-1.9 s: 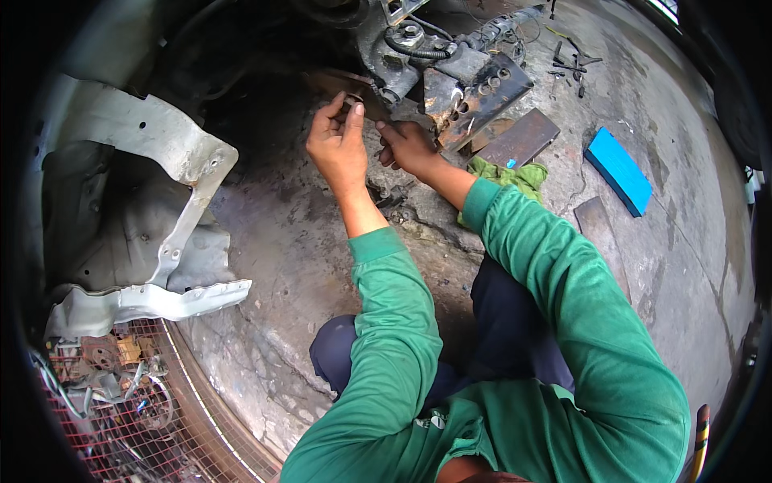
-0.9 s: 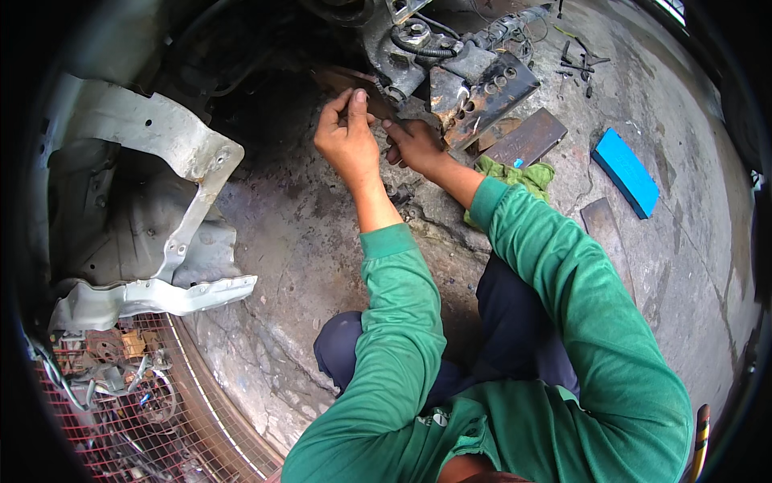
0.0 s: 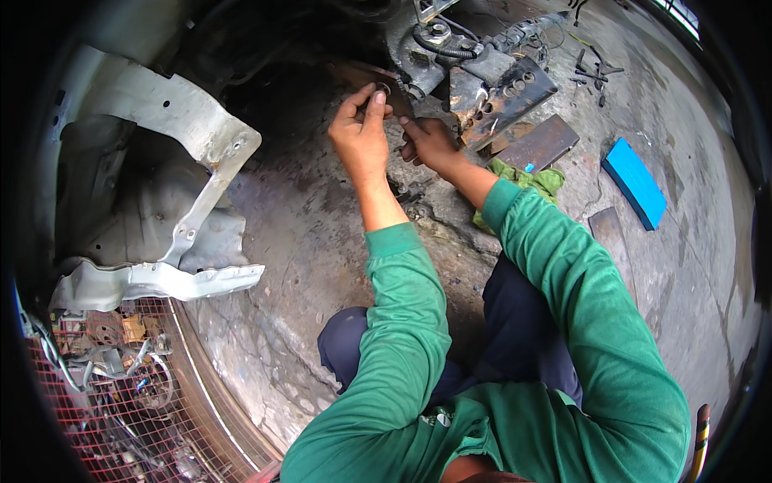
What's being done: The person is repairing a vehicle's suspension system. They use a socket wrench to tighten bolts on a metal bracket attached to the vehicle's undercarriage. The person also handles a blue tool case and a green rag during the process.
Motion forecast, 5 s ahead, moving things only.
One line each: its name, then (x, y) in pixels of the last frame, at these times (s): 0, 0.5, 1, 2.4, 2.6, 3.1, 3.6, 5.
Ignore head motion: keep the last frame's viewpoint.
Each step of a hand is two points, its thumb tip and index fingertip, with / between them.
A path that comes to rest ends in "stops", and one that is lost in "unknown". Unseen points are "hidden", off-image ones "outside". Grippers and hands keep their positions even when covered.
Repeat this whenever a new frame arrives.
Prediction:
left hand: (377, 92)/(370, 88) (386, 95)/(372, 89) (382, 90)/(377, 88) (379, 89)/(371, 80) (384, 91)/(374, 86) (385, 90)/(373, 84) (374, 82)/(370, 86) (401, 83)/(394, 97)
right hand: (398, 117)/(403, 139) (402, 117)/(406, 138) (404, 117)/(407, 137) (399, 116)/(405, 139) (400, 117)/(404, 139) (399, 116)/(406, 139) (396, 116)/(401, 138) (413, 125)/(412, 124)

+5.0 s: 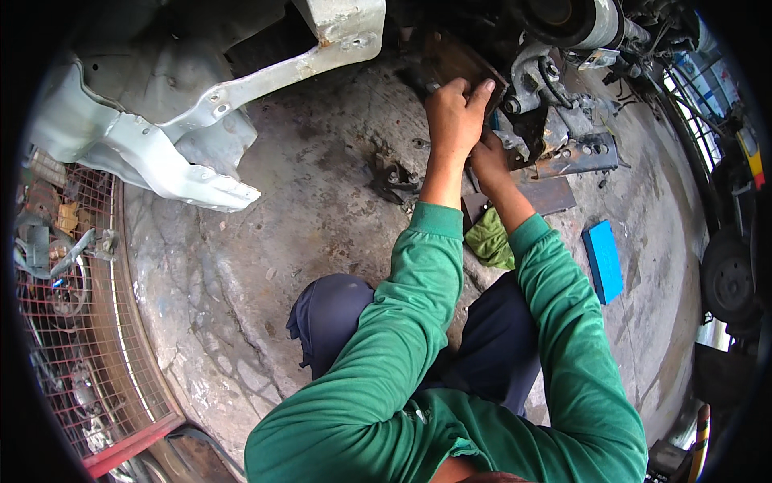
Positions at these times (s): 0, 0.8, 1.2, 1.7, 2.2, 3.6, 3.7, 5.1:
blue metal tool case: (603, 261) (603, 261) (603, 261) (603, 261) (602, 257) (594, 313) (593, 311) (607, 298)
left hand: (490, 88)/(473, 95) (480, 74)/(480, 98) (470, 74)/(466, 97) (430, 70)/(412, 73) (431, 77)/(408, 83) (407, 85)/(383, 94) (408, 85)/(384, 95) (422, 82)/(397, 91)
right hand: (465, 127)/(459, 126) (455, 210)/(444, 187) (454, 222)/(459, 199) (559, 282)/(555, 282) (596, 259)/(616, 253) (588, 330)/(592, 335) (587, 329)/(591, 335) (608, 301)/(600, 297)

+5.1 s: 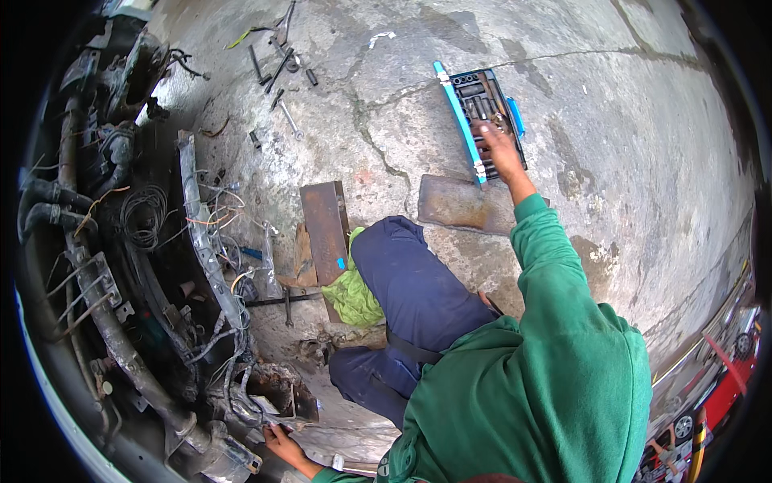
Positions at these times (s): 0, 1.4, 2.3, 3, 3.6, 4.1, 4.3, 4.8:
steel ratchet wrench: (496, 101) hidden (304, 106) (347, 350) (355, 324) (323, 380) (326, 387) (335, 397)
dark deep socket: hidden hidden hidden hidden (314, 344) (317, 369) (319, 371) (324, 387)
left hand: (269, 419)/(277, 425) (285, 433)/(288, 434) (306, 436)/(300, 438) (349, 337)/(366, 319) (326, 350)/(319, 341) (299, 379)/(303, 370) (306, 378)/(315, 372) (315, 384)/(323, 383)
right hand: (486, 129)/(477, 129) (441, 81)/(447, 78) (309, 109)/(311, 102) (344, 352)/(341, 336) (324, 329)/(336, 324) (322, 387)/(318, 377) (327, 393)/(322, 384) (335, 407)/(336, 388)

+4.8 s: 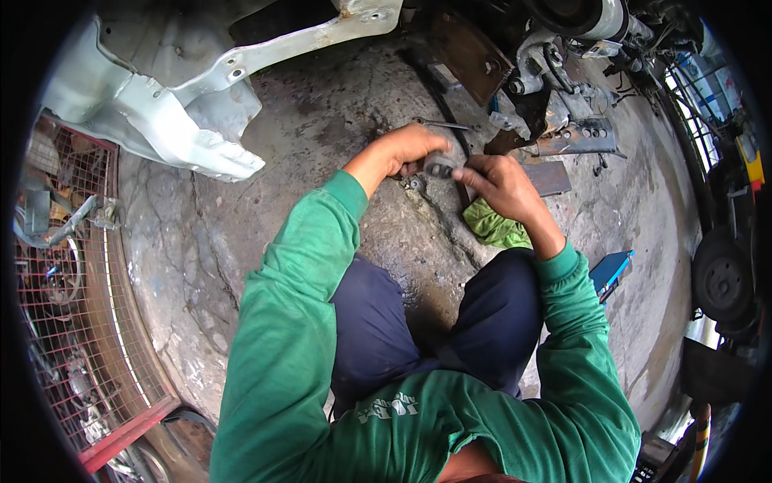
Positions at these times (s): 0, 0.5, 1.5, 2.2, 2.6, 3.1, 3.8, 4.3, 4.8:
steel ratchet wrench: (468, 179) (481, 130) (459, 131) (513, 188) (577, 259) (591, 301) hidden hidden (632, 303)
dark deep socket: (437, 161) (479, 91) (469, 72) (489, 183) (512, 220) (537, 273) (537, 273) (537, 273) hidden
left hand: (448, 149)/(438, 161) (475, 97)/(474, 109) (455, 78)/(454, 92) (477, 153)/(477, 172) (518, 224)/(505, 222) (518, 243)/(519, 233) (475, 205)/(473, 193) (460, 205)/(458, 190) (494, 230)/(490, 216)
right hand: (453, 177)/(473, 181) (487, 150)/(488, 131) (471, 173)/(479, 132) (489, 194)/(499, 190) (567, 250)/(567, 255) (589, 300)/(590, 302) (599, 290)/(596, 286) (595, 289)/(591, 288) (622, 295)/(621, 303)

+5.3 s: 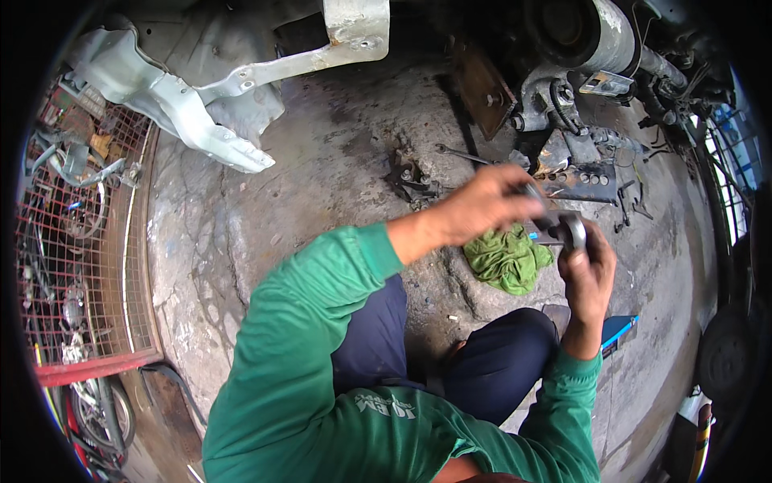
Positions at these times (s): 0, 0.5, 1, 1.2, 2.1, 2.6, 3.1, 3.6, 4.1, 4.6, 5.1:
steel ratchet wrench: (574, 242) (488, 190) (473, 199) (466, 192) (429, 159) (419, 164) (433, 141) (400, 105) (445, 155) (397, 115) (385, 78)
dark deep socket: (540, 208) (450, 156) (449, 172) (446, 169) (461, 97) (453, 98) (458, 97) (434, 93) (469, 101) (428, 96) (420, 95)
left hand: (538, 211)/(541, 200) (446, 133)/(453, 137) (451, 146)/(450, 164) (442, 139)/(450, 156) (451, 97)/(438, 92) (440, 91)/(433, 97) (456, 105)/(444, 92) (427, 123)/(425, 117) (478, 190)/(480, 192) (420, 144)/(420, 138) (402, 75)/(404, 64)
right hand: (575, 247)/(563, 225) (494, 174)/(487, 185) (457, 196)/(471, 191) (454, 185)/(466, 180) (448, 231)/(458, 183) (459, 231)/(471, 179) (457, 224)/(471, 176) (456, 233)/(466, 193) (472, 258)/(478, 227) (469, 253)/(476, 222) (471, 249)/(477, 219)

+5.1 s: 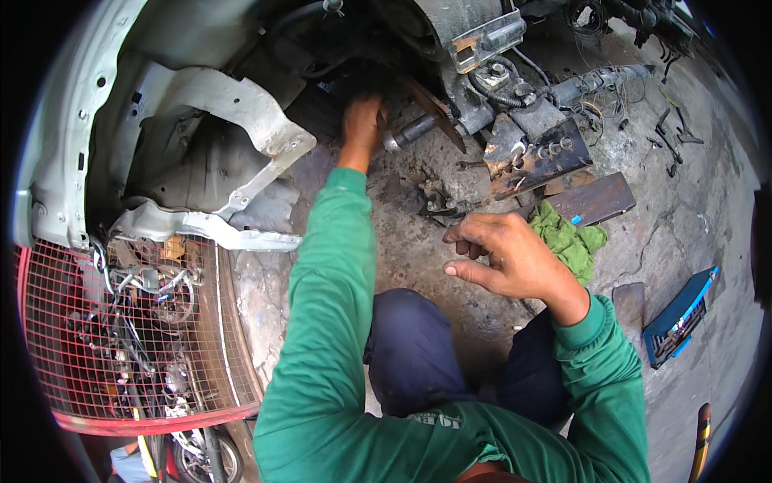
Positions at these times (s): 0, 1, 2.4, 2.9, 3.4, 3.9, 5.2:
steel ratchet wrench: (380, 128) (370, 113) (361, 106) (411, 152) (444, 186) (414, 120) (422, 179)
dark deep socket: (416, 129) (427, 129) (426, 128) (438, 132) (445, 135) (458, 131) (412, 132)
left hand: (393, 119)/(390, 108) (346, 87)/(358, 84) (381, 138)/(366, 106) (397, 158)/(387, 130) (284, 149)/(275, 143) (308, 147)/(286, 137) (302, 147)/(291, 152)
right hand: (456, 270)/(459, 239) (464, 266)/(469, 235) (461, 283)/(462, 250) (342, 95)/(347, 68) (435, 224)/(451, 205) (395, 91)/(388, 91) (437, 205)/(448, 188)

